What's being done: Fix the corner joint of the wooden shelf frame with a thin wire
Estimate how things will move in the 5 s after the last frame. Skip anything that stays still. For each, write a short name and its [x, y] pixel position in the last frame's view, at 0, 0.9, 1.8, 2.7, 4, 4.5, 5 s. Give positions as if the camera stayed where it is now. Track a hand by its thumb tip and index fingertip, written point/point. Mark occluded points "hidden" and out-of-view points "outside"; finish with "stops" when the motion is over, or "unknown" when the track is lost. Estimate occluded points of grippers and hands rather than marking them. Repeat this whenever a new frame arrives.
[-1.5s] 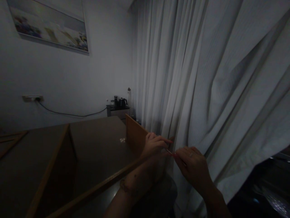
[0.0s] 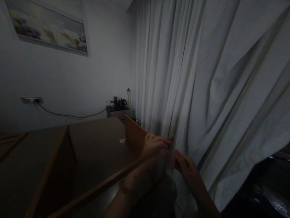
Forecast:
left hand: [170, 152]/[166, 152] [167, 148]/[166, 152] [167, 145]/[168, 150] stops
right hand: [175, 151]/[175, 167] [176, 151]/[174, 168] [175, 155]/[174, 150] [172, 157]/[174, 152] [172, 153]/[168, 168] [174, 161]/[173, 157] [173, 160]/[169, 159]

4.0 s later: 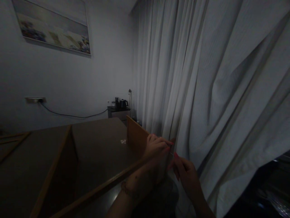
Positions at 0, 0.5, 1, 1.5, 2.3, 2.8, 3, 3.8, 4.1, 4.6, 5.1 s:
left hand: [169, 147]/[169, 153] [168, 146]/[169, 152] [169, 145]/[171, 150] [169, 148]/[170, 152] [169, 146]/[169, 152] [168, 146]/[170, 151] [168, 146]/[169, 152] [167, 146]/[169, 152] [169, 150]/[168, 154] [169, 156]/[168, 154] [169, 148]/[169, 154]
right hand: [174, 154]/[169, 170] [177, 163]/[175, 159] [175, 162]/[171, 160] [173, 157]/[173, 160] [178, 156]/[178, 149] [177, 156]/[175, 151] [177, 156]/[176, 152] [174, 157]/[176, 161] [175, 157]/[177, 163] [175, 157]/[178, 166] [175, 157]/[177, 167]

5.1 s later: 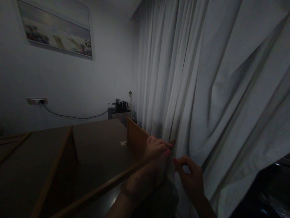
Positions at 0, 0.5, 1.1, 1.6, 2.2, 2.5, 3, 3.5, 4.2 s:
right hand: [174, 159]/[177, 169] [174, 158]/[178, 171] [174, 158]/[179, 172] [173, 158]/[178, 172] [173, 158]/[176, 169] [180, 161]/[173, 155] [176, 162]/[169, 157] [176, 163]/[168, 158] [175, 166]/[169, 158]

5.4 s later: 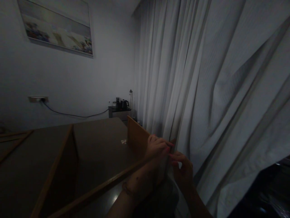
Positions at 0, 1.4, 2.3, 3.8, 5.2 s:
left hand: [169, 146]/[170, 153] [168, 150]/[169, 154] [174, 157]/[168, 154] [173, 154]/[171, 152] [169, 147]/[170, 153]
right hand: [172, 161]/[169, 159] [174, 156]/[172, 164] [175, 155]/[172, 162] [176, 152]/[174, 164] [176, 157]/[177, 159]

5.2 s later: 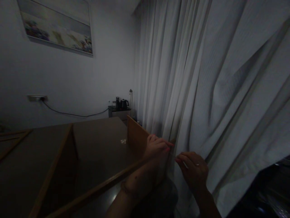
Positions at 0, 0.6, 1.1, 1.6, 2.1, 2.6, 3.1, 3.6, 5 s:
right hand: [175, 157]/[177, 159] [174, 156]/[168, 168] [180, 156]/[171, 162] [174, 166]/[170, 158] [173, 160]/[171, 163] [180, 153]/[180, 148] [179, 157]/[175, 152] [175, 160]/[176, 168] [171, 164]/[169, 159]

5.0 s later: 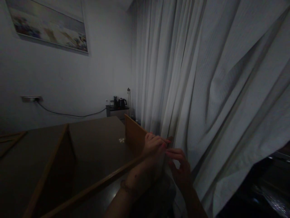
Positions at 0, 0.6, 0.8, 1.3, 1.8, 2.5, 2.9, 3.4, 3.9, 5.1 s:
left hand: [165, 144]/[169, 146] [160, 144]/[169, 145] [162, 144]/[169, 146] [166, 145]/[168, 149] stops
right hand: [168, 160]/[166, 155] [170, 155]/[166, 159] [171, 154]/[167, 160] [174, 152]/[168, 160] [175, 153]/[168, 156] [171, 154]/[171, 164] [173, 153]/[170, 166] [173, 152]/[171, 168] [173, 154]/[169, 157] [171, 154]/[169, 152]

